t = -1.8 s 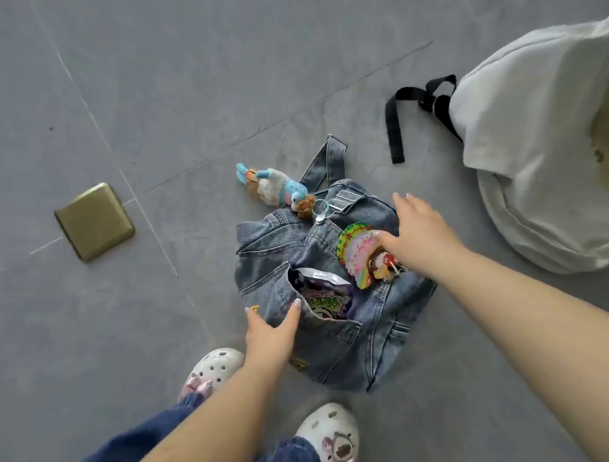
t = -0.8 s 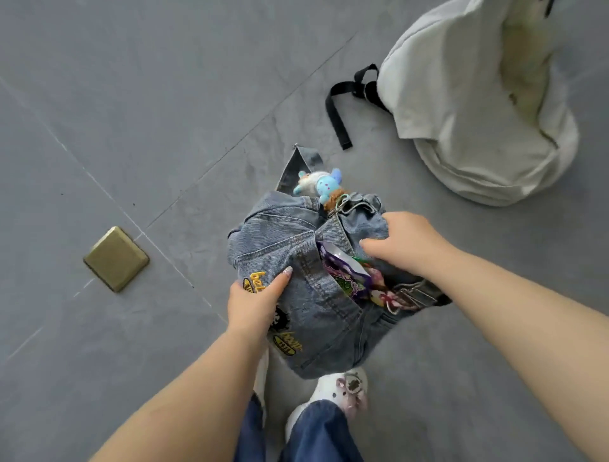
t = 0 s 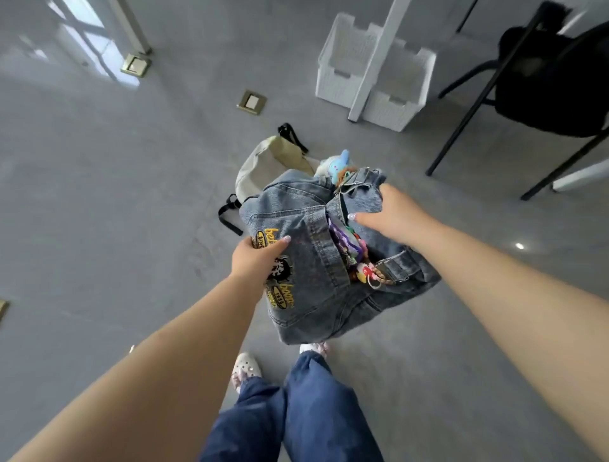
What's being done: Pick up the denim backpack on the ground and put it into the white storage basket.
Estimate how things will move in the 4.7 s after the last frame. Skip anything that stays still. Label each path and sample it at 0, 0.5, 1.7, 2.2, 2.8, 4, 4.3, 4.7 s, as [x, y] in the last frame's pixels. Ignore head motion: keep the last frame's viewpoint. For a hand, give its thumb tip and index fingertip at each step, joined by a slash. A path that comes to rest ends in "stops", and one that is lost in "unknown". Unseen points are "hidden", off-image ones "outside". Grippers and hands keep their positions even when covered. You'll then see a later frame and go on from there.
denim backpack: [328, 255] [481, 205] [501, 22] [450, 70] [447, 69] [422, 80] [418, 86] [420, 68]
left hand: [291, 237]/[279, 242] [434, 154]/[413, 160] [467, 7]/[461, 13] [426, 69]/[419, 70] [432, 50]/[430, 53] [400, 74]/[399, 65] [402, 96]/[395, 102] [425, 68]/[410, 66]
right hand: [349, 211]/[371, 190] [528, 147]/[527, 141] outside/[526, 10] [470, 44]/[465, 47] [467, 41]/[462, 38] [445, 56]/[448, 40] [440, 70]/[442, 73] [426, 40]/[421, 36]

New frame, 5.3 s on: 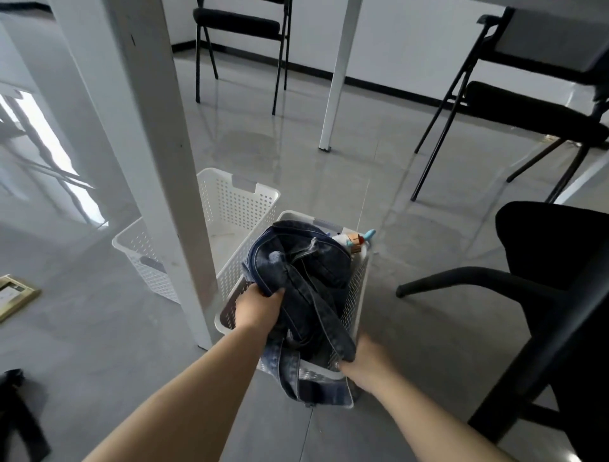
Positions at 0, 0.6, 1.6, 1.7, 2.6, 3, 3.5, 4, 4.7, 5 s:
denim backpack: [303, 286] [299, 285] [292, 272] [294, 270] [298, 286] [325, 267] [342, 274] [355, 293] [354, 301] [353, 287]
white storage basket: [297, 310] [297, 310] [297, 310] [297, 310] [297, 310] [297, 310] [297, 310] [294, 308] [299, 299] [300, 288]
left hand: [284, 285]/[278, 292] [275, 282]/[271, 286] [262, 247]/[263, 251] [265, 243]/[264, 250] [282, 281]/[274, 294] [302, 305]/[296, 299] [327, 299]/[330, 285] [312, 364]/[316, 339] [319, 369]/[327, 355] [318, 344]/[324, 336]
right hand: [333, 363]/[349, 342] [341, 290]/[336, 279] [284, 327]/[291, 316] [272, 338]/[277, 342] [301, 243]/[298, 247] [382, 226]/[367, 226] [377, 245]/[375, 241] [410, 272]/[417, 261] [408, 287]/[415, 284] [394, 284]/[401, 272]

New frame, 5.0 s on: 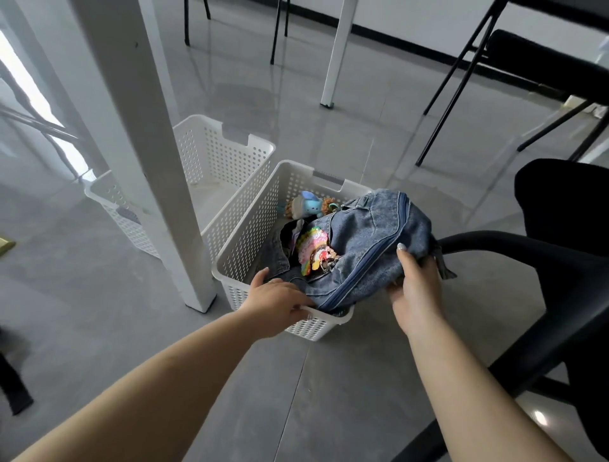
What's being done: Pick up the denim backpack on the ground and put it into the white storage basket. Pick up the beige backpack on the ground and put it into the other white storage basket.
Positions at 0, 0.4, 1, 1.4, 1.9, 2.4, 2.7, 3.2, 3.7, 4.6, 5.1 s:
denim backpack: [350, 250] [339, 241] [339, 235] stops
white storage basket: [293, 250] [286, 241] [284, 236] [311, 255] stops
left hand: [309, 307]/[317, 299] [300, 293]/[304, 285] [299, 286]/[304, 277] [259, 277]/[257, 251] unknown
right hand: [396, 247]/[404, 234] [382, 251]/[394, 237] [375, 248]/[387, 236] [318, 277]/[361, 266] unknown

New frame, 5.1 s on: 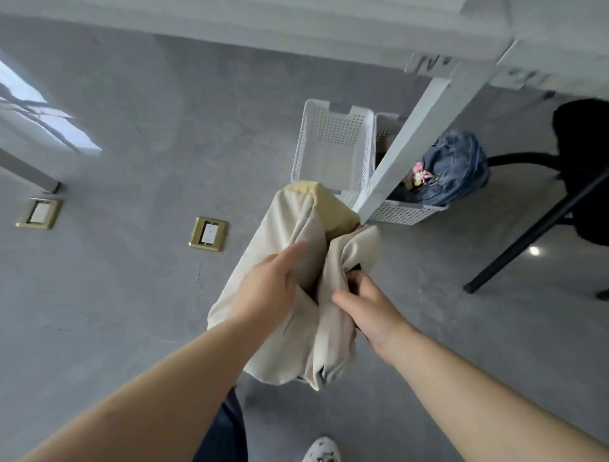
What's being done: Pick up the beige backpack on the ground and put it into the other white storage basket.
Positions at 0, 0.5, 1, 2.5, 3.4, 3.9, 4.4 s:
beige and yellow backpack: [297, 286] [284, 213] [264, 177] [330, 133] [350, 125] [341, 127] [339, 125]
white storage basket: [333, 152] [333, 152] [333, 152] [333, 152] [333, 152] [319, 186] [317, 183]
left hand: [285, 270]/[308, 238] [282, 194]/[289, 170] [283, 146]/[289, 122] [310, 133]/[310, 121] [321, 171]/[321, 170] [305, 191]/[296, 177] [311, 195]/[300, 184]
right hand: [329, 294]/[328, 279] [302, 181]/[302, 179] [292, 143]/[281, 143] [362, 79]/[363, 72] [421, 79]/[420, 81] [415, 82]/[415, 84] [416, 76]/[418, 84]

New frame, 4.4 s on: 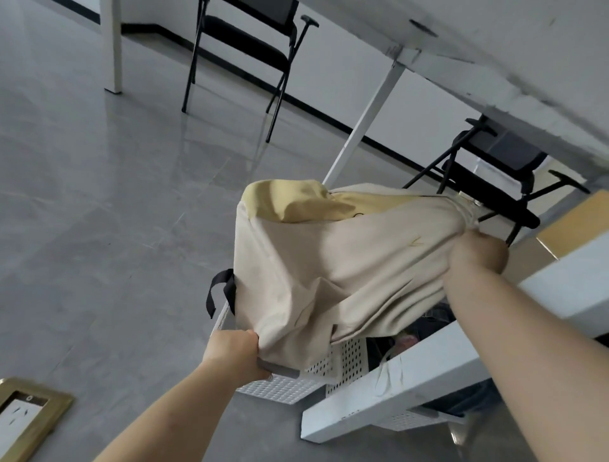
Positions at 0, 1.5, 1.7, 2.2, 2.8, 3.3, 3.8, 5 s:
beige and yellow backpack: [338, 267] [293, 343] [293, 349] [281, 341] [284, 375] [296, 339] [278, 304] [322, 285]
white storage basket: [281, 348] [251, 364] [251, 364] [251, 364] [251, 364] [282, 342] [274, 321] [292, 311]
left hand: [269, 370]/[251, 343] [261, 287]/[255, 266] [238, 299]/[229, 289] [217, 308]/[231, 290] [208, 326]/[223, 312] [213, 328]/[225, 326] [227, 348]/[216, 310] [279, 396]/[292, 368]
right hand: [481, 228]/[470, 240] [326, 330]/[353, 283] [317, 302]/[320, 253] [283, 285]/[254, 255] [264, 330]/[265, 323] [290, 336]/[294, 305] [319, 322]/[326, 322] [384, 279]/[378, 279]

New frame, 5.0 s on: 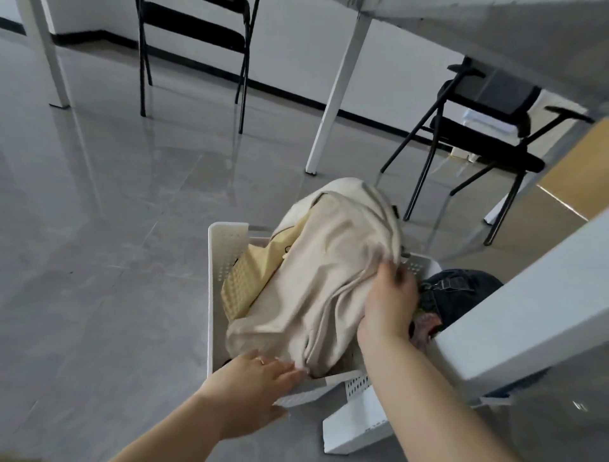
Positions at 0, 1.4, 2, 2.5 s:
beige and yellow backpack: [314, 276] [332, 274] [339, 280] [339, 280]
white storage basket: [281, 314] [282, 312] [292, 313] [315, 318]
left hand: [283, 421]/[297, 381] [379, 337]/[395, 318] [271, 377]/[255, 373] [286, 396]/[281, 388]
right hand: [387, 255]/[379, 256] [366, 181]/[347, 177] [282, 380]/[279, 369] [314, 385]/[306, 379]

